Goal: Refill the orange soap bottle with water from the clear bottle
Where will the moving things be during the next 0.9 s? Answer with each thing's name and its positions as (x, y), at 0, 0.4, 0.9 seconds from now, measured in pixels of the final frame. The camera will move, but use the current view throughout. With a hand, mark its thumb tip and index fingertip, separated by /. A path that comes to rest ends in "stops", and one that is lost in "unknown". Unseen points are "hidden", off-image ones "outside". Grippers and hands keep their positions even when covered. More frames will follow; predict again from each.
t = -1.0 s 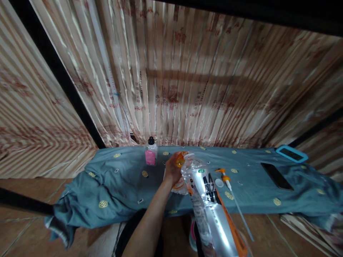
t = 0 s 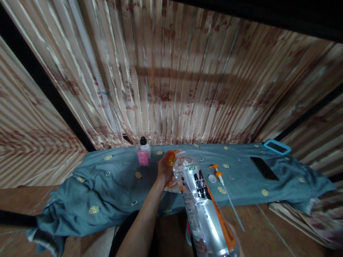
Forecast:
right hand: (210, 213)/(204, 219) (215, 210)/(203, 219) (223, 211)/(208, 211)

